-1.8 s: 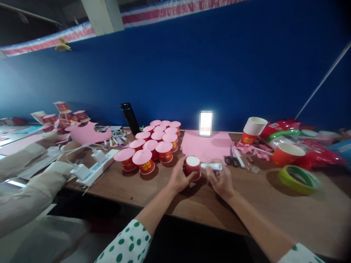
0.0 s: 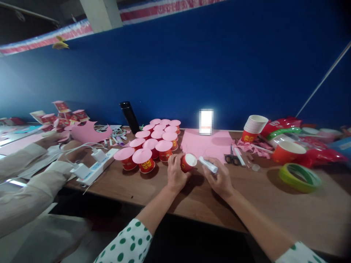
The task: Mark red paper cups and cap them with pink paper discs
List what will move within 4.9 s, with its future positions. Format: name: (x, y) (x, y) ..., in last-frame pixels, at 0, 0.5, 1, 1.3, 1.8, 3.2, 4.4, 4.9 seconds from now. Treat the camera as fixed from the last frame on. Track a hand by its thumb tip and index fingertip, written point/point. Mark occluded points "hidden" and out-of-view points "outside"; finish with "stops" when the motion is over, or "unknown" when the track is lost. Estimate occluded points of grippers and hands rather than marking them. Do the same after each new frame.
white glue pen: (208, 164) (208, 164) (208, 164) (208, 164) (206, 164) (206, 165) (251, 175) (252, 175)
right hand: (205, 167)/(204, 160) (205, 167)/(204, 160) (205, 166)/(205, 161) (206, 165)/(205, 161) (204, 166)/(204, 161) (203, 166)/(203, 163) (248, 177)/(245, 171) (251, 177)/(246, 169)

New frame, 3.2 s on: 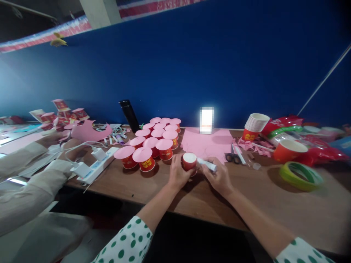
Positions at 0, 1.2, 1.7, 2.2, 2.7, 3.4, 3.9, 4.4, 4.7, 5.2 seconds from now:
white glue pen: (207, 164) (250, 174) (250, 174) (239, 168) (263, 163) (268, 169) stops
pink paper disc: hidden (216, 161) (216, 161) (216, 161) (216, 161) (216, 161) (215, 161) (218, 168) (211, 176) (198, 160)
left hand: (196, 167)/(188, 154) (193, 164)/(185, 151) (193, 164)/(184, 151) (192, 164)/(185, 151) (193, 164)/(184, 151) (194, 165)/(185, 152) (193, 165)/(183, 150) (193, 163)/(191, 157) (201, 170)/(199, 171) (186, 154)/(185, 153)
right hand: (204, 165)/(204, 162) (249, 176)/(245, 170) (251, 176)/(247, 167) (240, 172)/(239, 167) (263, 166)/(263, 162) (229, 164)/(228, 156) (219, 166)/(219, 156) (225, 167)/(218, 162) (220, 172)/(209, 168) (209, 157)/(198, 163)

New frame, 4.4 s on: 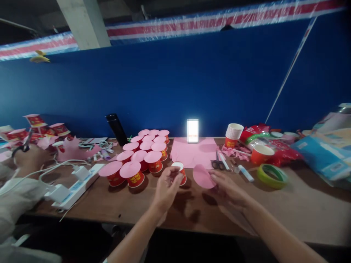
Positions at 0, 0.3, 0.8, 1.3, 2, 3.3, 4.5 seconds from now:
pink paper disc: (203, 176) (197, 185) (184, 171) (181, 165) (178, 164) (178, 168) (177, 167)
left hand: (180, 174)/(179, 168) (188, 181)/(187, 182) (173, 166)/(173, 165) (166, 158)/(173, 161) (176, 159)/(172, 165) (176, 163)/(175, 166) (176, 163)/(174, 167)
right hand: (209, 175)/(203, 171) (205, 180)/(195, 178) (194, 167)/(185, 173) (192, 163)/(191, 157) (183, 160)/(184, 159) (183, 163)/(185, 161) (179, 169)/(182, 161)

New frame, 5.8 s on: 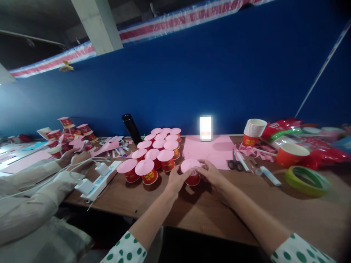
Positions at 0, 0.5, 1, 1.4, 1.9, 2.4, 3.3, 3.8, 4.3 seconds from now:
red paper cup: (192, 178) (193, 178) (192, 178) (193, 179) (192, 179) (192, 179) (192, 178) (179, 179) (166, 179)
pink paper disc: (191, 166) (191, 166) (191, 167) (191, 167) (191, 167) (191, 167) (192, 167) (179, 168) (166, 169)
left hand: (193, 168)/(188, 165) (193, 169)/(188, 166) (194, 171)/(188, 165) (193, 173)/(187, 167) (194, 180)/(186, 168) (193, 180)/(186, 169) (163, 184)/(163, 184) (148, 183)/(144, 184) (145, 184)/(143, 179)
right hand: (194, 167)/(196, 163) (194, 167)/(196, 163) (193, 167)/(195, 163) (194, 167)/(196, 162) (193, 169)/(195, 162) (193, 169)/(196, 162) (201, 180)/(197, 168) unknown

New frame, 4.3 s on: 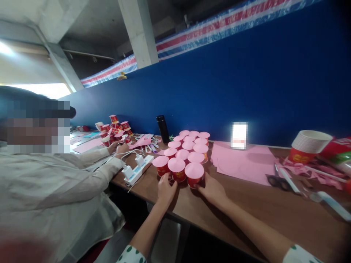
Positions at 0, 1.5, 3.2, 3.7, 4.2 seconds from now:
left hand: (174, 181)/(173, 176) (179, 182)/(172, 170) (176, 181)/(170, 171) (177, 181)/(171, 171) (178, 190)/(177, 186)

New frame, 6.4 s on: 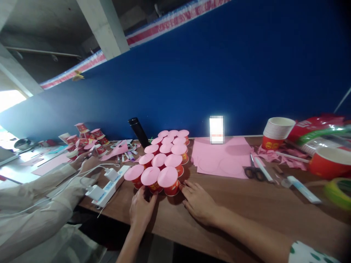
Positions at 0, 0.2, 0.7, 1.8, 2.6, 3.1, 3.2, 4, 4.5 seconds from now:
left hand: (155, 191)/(148, 186) (155, 191)/(149, 187) (155, 199)/(148, 193) (227, 178)/(228, 178) (227, 178)/(229, 180) (217, 173)/(211, 162) (216, 174)/(210, 162) (217, 167)/(212, 163) (218, 170)/(220, 174)
right hand: (183, 202)/(178, 186) (184, 201)/(178, 187) (192, 200)/(187, 182) (235, 174)/(232, 162) (233, 175)/(229, 166) (235, 175)/(232, 171) (234, 175)/(232, 172) (236, 175)/(232, 171) (236, 172)/(233, 171)

